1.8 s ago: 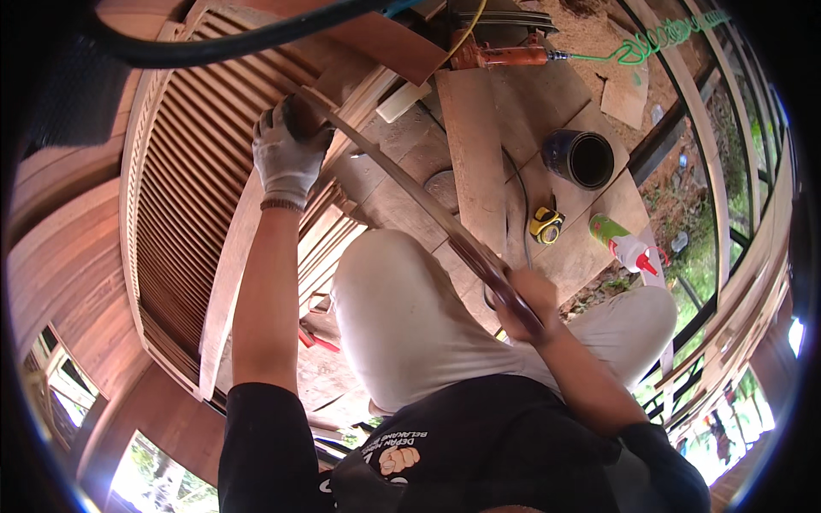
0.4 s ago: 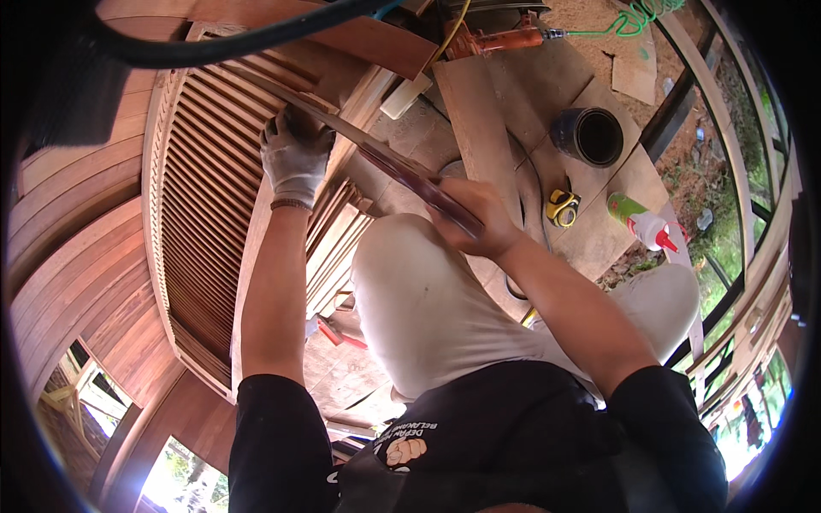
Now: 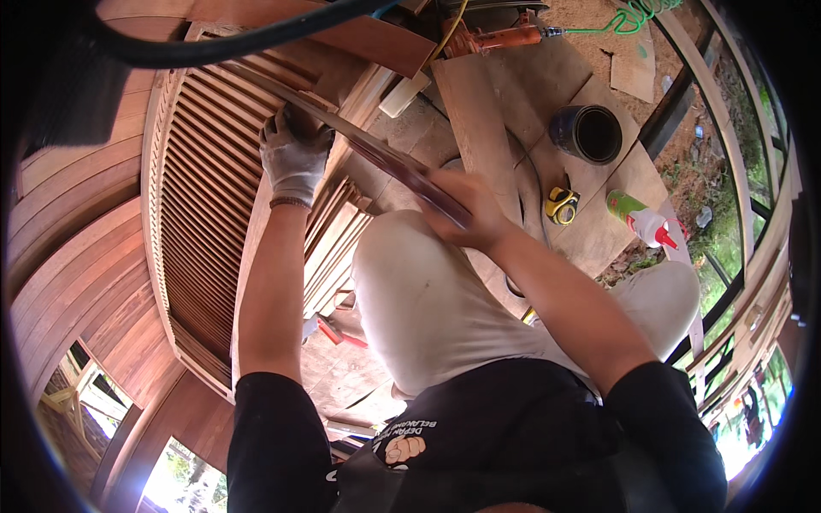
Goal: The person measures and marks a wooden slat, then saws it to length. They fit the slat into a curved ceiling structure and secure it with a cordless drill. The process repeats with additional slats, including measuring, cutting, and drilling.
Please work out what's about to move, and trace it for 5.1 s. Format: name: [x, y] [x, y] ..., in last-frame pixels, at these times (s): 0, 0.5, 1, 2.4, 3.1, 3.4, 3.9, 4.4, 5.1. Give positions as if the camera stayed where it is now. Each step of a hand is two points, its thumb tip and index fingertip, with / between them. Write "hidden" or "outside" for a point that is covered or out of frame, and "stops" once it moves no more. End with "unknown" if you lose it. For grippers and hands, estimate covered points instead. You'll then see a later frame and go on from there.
hand saw with reddish-brown handle: [346, 131] [422, 187] [390, 157] [421, 184] [424, 186] [403, 167] [413, 167] [383, 145] [398, 156]
right hand: [421, 211]/[417, 196] [507, 260]/[501, 253] [466, 237]/[468, 233] [496, 262]/[499, 260] [496, 258]/[503, 258] [476, 247]/[482, 247] [487, 246]/[493, 246] [456, 217]/[455, 212] [468, 230]/[476, 230]

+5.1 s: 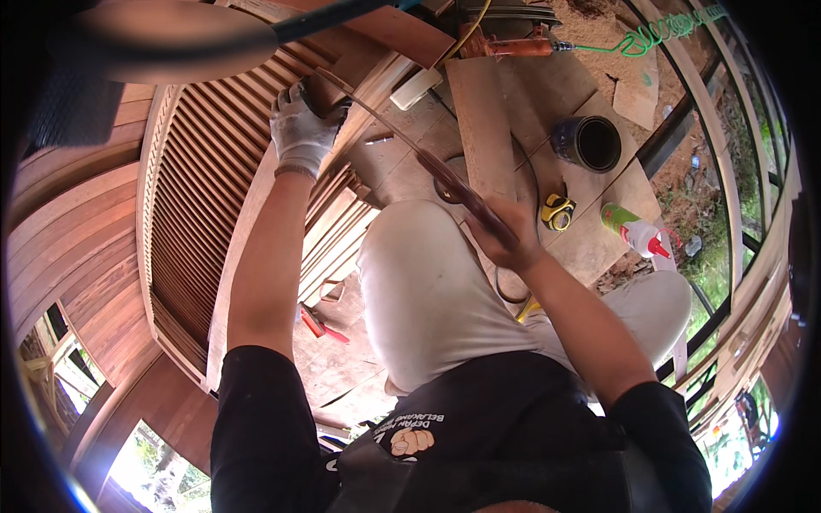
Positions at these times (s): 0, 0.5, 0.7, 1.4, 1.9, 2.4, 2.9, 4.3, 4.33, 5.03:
hand saw with reddish-brown handle: [408, 142] [501, 83] [577, 51] hidden outside [202, 192] [228, 185] [213, 174] stops
short wide wooden board with tenons: [484, 133] [484, 133] [484, 133] [484, 133] [484, 133] [484, 133] [485, 127] [294, 52] [292, 50] [289, 64]
long wooden beam with a row of slots: [154, 147] [154, 147] [154, 147] [154, 147] [154, 147] [154, 147] [154, 147] [154, 147] [154, 147] [128, 161]
long plain wooden beam with notched end: [259, 199] [250, 229] [251, 235] [237, 255] [232, 267] [238, 224] stops
left hand: [344, 106]/[304, 79] [349, 104]/[305, 74] [357, 99]/[329, 60] [271, 178]/[260, 162] [269, 176]/[263, 161] [200, 202]/[221, 178] [218, 194]/[239, 174] [264, 207]/[256, 192] [272, 208]/[259, 191] [188, 72]/[161, 71]
right hand: [468, 221]/[476, 223] [548, 218]/[560, 199] [599, 188]/[603, 184] [745, 285]/[750, 272] [649, 154]/[638, 138] [248, 173]/[245, 171] [412, 18]/[411, 5] [254, 59]/[271, 9] [250, 61]/[266, 12] [243, 69]/[258, 23]

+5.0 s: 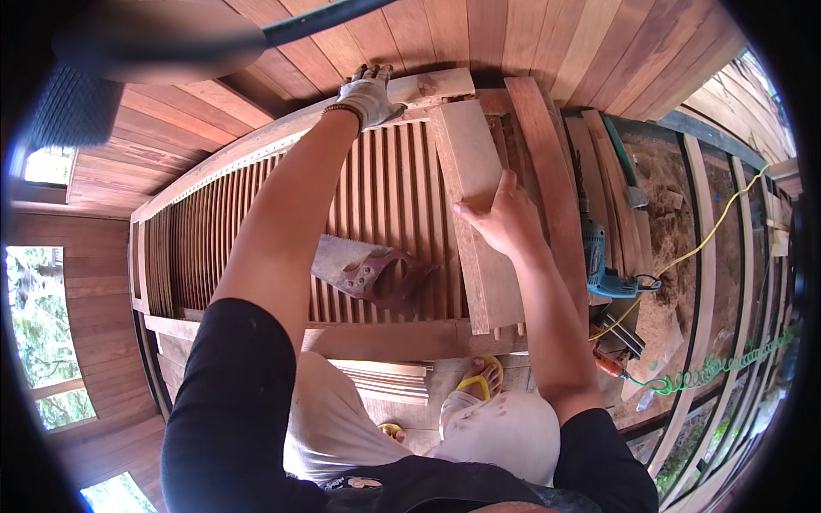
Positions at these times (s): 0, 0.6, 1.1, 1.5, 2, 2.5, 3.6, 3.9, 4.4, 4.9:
long wooden beam with a row of slots: [282, 131] [299, 129] [303, 126] [263, 183] [263, 183] [263, 183] [308, 115] [317, 108] [323, 106] [329, 104]
long plain wooden beam with notched end: [336, 340] [336, 340] [336, 340] [336, 340] [340, 343] [323, 350] [336, 343] stops
left hand: [407, 109]/[388, 67] [413, 114]/[392, 76] [421, 111]/[395, 76] [412, 160]/[398, 119] [447, 358]/[447, 307] [446, 363]/[448, 317] [427, 77]/[412, 77] stops
right hand: [463, 209]/[509, 177] [463, 198]/[508, 171] [462, 199]/[510, 170] [468, 220]/[514, 183] [492, 248]/[514, 222] [487, 250]/[510, 223] [490, 269]/[516, 238] [507, 271]/[524, 246] stops

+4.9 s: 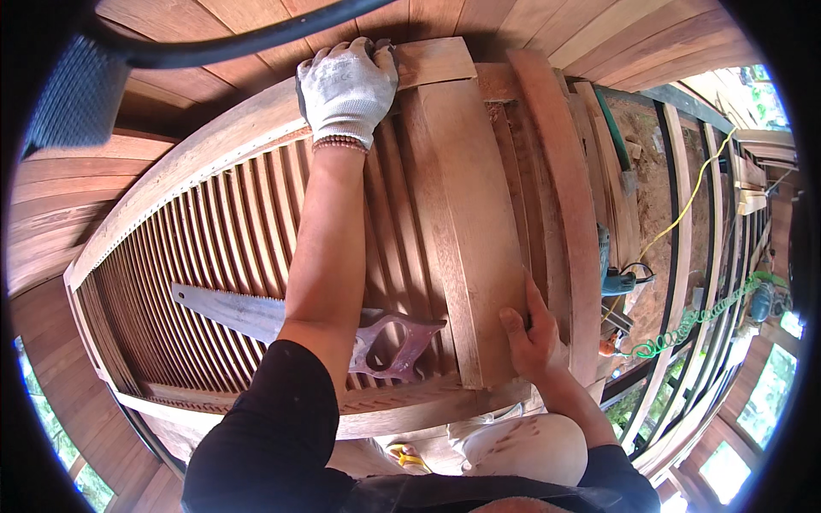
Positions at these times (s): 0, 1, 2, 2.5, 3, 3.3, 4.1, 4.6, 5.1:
short wide wooden board with tenons: [468, 228] [468, 237] [482, 274] [488, 294] [478, 273] stops
long wooden beam with a row of slots: [237, 132] [207, 144] [207, 120] stops
long plain wooden beam with notched end: [349, 421] [349, 421] [349, 421] [393, 448] outside stops
left hand: [384, 48]/[363, 46] [384, 60]/[359, 36] [484, 327]/[478, 318] [469, 333]/[466, 333] [423, 385]/[418, 354] [411, 388]/[407, 358] [389, 372]/[374, 354] [277, 415]/[264, 411] [273, 412]/[269, 418]
right hand: [511, 309]/[529, 267] [503, 292]/[522, 247] [495, 395]/[533, 339] [498, 400]/[524, 349] [546, 403]/[549, 407] [529, 398]/[530, 399] [482, 371]/[480, 357] [484, 367]/[483, 357] [491, 382]/[493, 375]

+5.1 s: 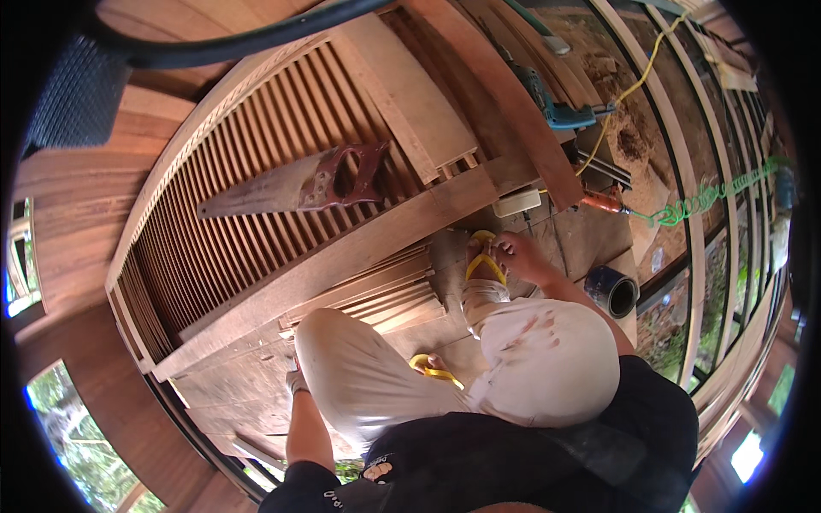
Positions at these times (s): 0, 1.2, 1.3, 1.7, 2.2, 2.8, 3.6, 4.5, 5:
short wide wooden board with tenons: [404, 96] [403, 95] [403, 94] [402, 95] [400, 96] [399, 97] [391, 94] [387, 101] [384, 94]
steel try square with orange handle: hidden [496, 174] [491, 172] [493, 174] [487, 172] [489, 169] [470, 182] stops
left hand: [302, 359]/[300, 369] [430, 163]/[394, 122] [430, 165]/[398, 121] [427, 167]/[397, 119] [420, 169]/[391, 118] [416, 172]/[392, 132] [414, 170]/[407, 150] stops
right hand: [492, 252]/[494, 248] [498, 208]/[486, 203] [495, 204]/[484, 199] [495, 209]/[485, 209] [490, 212]/[480, 208] [498, 203]/[494, 194] [472, 225]/[461, 226] [477, 222]/[467, 223] [474, 219]/[464, 217]

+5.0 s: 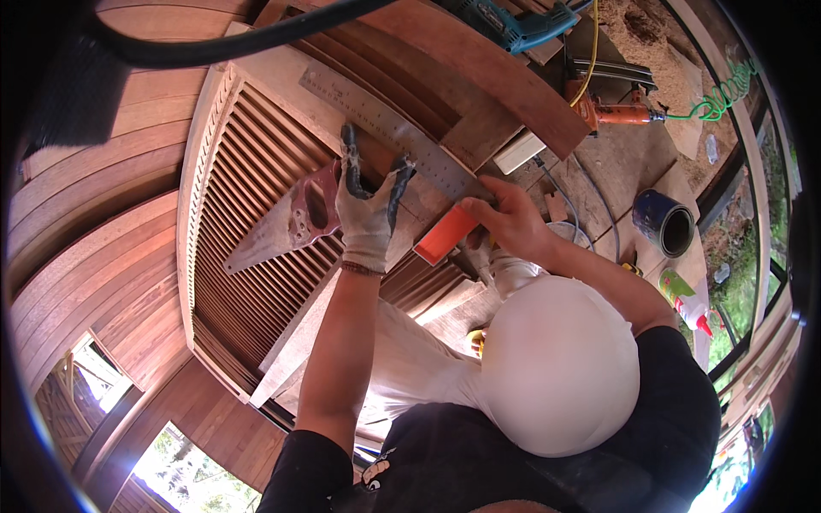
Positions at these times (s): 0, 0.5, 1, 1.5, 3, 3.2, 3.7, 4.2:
short wide wooden board with tenons: [314, 106] [317, 108] [338, 102] [342, 104] [342, 103] [341, 105] [348, 109] [353, 114]
steel try square with orange handle: [432, 167] [432, 166] [515, 124] [491, 138] [467, 138] [466, 137] [513, 86] [477, 53]
left hand: [391, 170]/[369, 150] [375, 166]/[367, 153] [371, 167]/[373, 156] [377, 169]/[375, 158] [382, 167]/[384, 157] [383, 167]/[383, 156] [390, 171]/[385, 160] [393, 178]/[387, 159]
right hand: [462, 202]/[455, 199] [464, 201]/[458, 204] [535, 154]/[523, 157] [518, 176]/[508, 180] [492, 178]/[485, 181] [495, 177]/[489, 178] [542, 115]/[529, 116] [498, 75]/[495, 76]

